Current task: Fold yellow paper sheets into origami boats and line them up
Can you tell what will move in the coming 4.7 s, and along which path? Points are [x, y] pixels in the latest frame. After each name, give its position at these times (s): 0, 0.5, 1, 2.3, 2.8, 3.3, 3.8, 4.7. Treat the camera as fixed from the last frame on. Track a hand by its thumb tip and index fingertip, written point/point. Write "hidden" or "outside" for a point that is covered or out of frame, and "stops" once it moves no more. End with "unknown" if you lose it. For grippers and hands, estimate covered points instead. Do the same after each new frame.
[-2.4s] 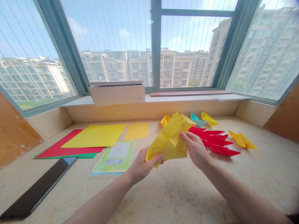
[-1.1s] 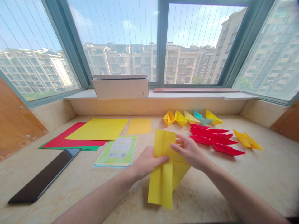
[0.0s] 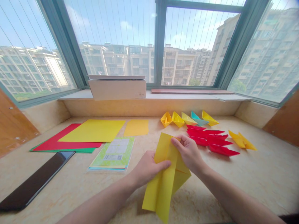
folded yellow paper: [165, 175] [166, 159] [166, 143] [150, 138] [148, 137] [148, 136] [149, 137] [149, 153]
left hand: [173, 164]/[171, 163] [166, 163]/[165, 168] [158, 151]/[154, 157] [138, 136]/[150, 131] [148, 139]/[144, 128] [158, 158]/[158, 135] [147, 138]/[145, 129] [139, 133]/[144, 135]
right hand: [172, 139]/[172, 143] [175, 137]/[171, 140] [181, 132]/[176, 135] [167, 158]/[162, 158] [163, 158]/[150, 149] [166, 156]/[155, 147] [162, 152]/[165, 133] [158, 163]/[149, 157]

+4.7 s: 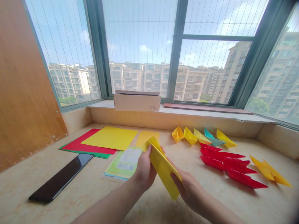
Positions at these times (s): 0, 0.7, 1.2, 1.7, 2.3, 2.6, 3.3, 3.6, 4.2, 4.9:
folded yellow paper: [164, 167] [176, 157] [173, 163] [160, 152] [164, 145] [162, 147] [163, 148] [163, 150] [163, 150] [165, 155]
left hand: [155, 144]/[159, 147] [153, 145]/[167, 139] [163, 152]/[168, 153] [151, 142]/[153, 142] [160, 148]/[157, 139] [172, 157]/[167, 144] [173, 163]/[173, 152] [172, 163]/[172, 154] [171, 157]/[168, 148] [166, 159]/[171, 157]
right hand: [171, 179]/[162, 171] [180, 166]/[174, 164] [172, 177]/[167, 177] [170, 209]/[169, 163] [184, 158]/[177, 155] [182, 162]/[175, 161] [183, 161]/[179, 160] [184, 162]/[182, 165] [182, 163]/[181, 167] [185, 166]/[179, 163]

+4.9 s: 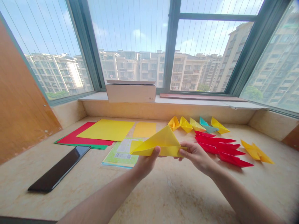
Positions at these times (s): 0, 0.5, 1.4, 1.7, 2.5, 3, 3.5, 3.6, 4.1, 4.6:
folded yellow paper: [160, 143] [163, 143] [166, 137] [159, 141] [167, 150] [167, 151] [171, 140] [170, 141] [172, 144] [172, 146]
left hand: [160, 146]/[165, 145] [150, 139]/[161, 150] [155, 137]/[159, 152] [162, 142]/[160, 157] [153, 141]/[159, 155] [148, 136]/[153, 153] [159, 145]/[164, 145] [170, 154]/[171, 154] [169, 158]/[174, 165] [167, 157]/[172, 175]
right hand: [178, 152]/[173, 150] [181, 152]/[174, 150] [182, 147]/[177, 144] [176, 152]/[170, 151] [176, 162]/[172, 168] [176, 163]/[172, 168] [178, 152]/[173, 156] [178, 154]/[171, 159] [179, 160]/[171, 171] [184, 161]/[169, 177]

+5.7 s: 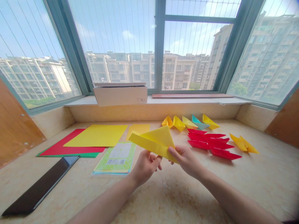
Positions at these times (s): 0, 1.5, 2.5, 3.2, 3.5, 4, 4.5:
folded yellow paper: [157, 142] [166, 148] [168, 149] [162, 176] [164, 176] [166, 177] [166, 174]
left hand: [163, 157]/[164, 154] [167, 157]/[170, 161] [152, 154]/[166, 145] [170, 159]/[173, 161] [168, 156]/[170, 161] [171, 159]/[173, 160] [169, 159]/[170, 164]
right hand: [169, 148]/[169, 160] [180, 138]/[186, 129] [180, 136]/[174, 132] [170, 150]/[168, 154] [175, 144]/[175, 143] [175, 144]/[178, 138] [172, 145]/[168, 143]

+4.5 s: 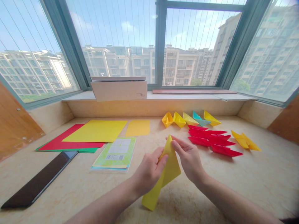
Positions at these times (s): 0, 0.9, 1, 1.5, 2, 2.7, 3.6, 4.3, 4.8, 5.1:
folded yellow paper: [164, 171] [175, 130] [175, 125] [166, 123] [164, 129] [137, 144] [133, 144] [140, 141] [154, 127] [177, 133]
left hand: [168, 156]/[169, 161] [171, 157]/[170, 159] [169, 154]/[168, 156] [167, 151]/[164, 155] [165, 151]/[162, 153] [162, 148]/[164, 165] [159, 146]/[162, 164] [165, 153]/[161, 166] [158, 147]/[157, 149] [163, 156]/[167, 159]
right hand: [171, 142]/[167, 139] [174, 151]/[164, 151] [173, 151]/[162, 150] [166, 147]/[161, 149] [167, 156]/[165, 163] [164, 153]/[165, 167] [166, 164]/[157, 154] [163, 158]/[167, 167] [173, 145]/[170, 145] [185, 133]/[187, 121]

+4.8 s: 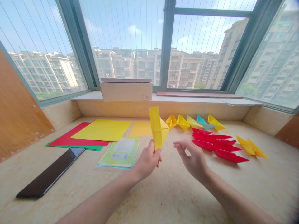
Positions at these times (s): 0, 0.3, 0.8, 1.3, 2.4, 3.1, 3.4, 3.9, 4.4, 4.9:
folded yellow paper: [158, 128] [181, 135] [184, 143] [184, 143] [189, 143] [170, 148] [172, 152] [169, 151] [174, 157] [164, 176]
left hand: [162, 148]/[161, 149] [167, 157]/[171, 160] [167, 158]/[170, 160] [164, 157]/[165, 159] [161, 147]/[160, 133] [169, 156]/[170, 146] [169, 154]/[170, 150] [169, 156]/[171, 158] [169, 159]/[173, 153] [169, 148]/[170, 149]
right hand: [178, 146]/[174, 147] [190, 136]/[192, 123] [193, 139]/[191, 130] [198, 134]/[191, 135] [194, 148]/[191, 146] [173, 158]/[165, 154] [173, 158]/[172, 153] [174, 157]/[168, 153] [181, 151]/[181, 150] [173, 150]/[167, 146]

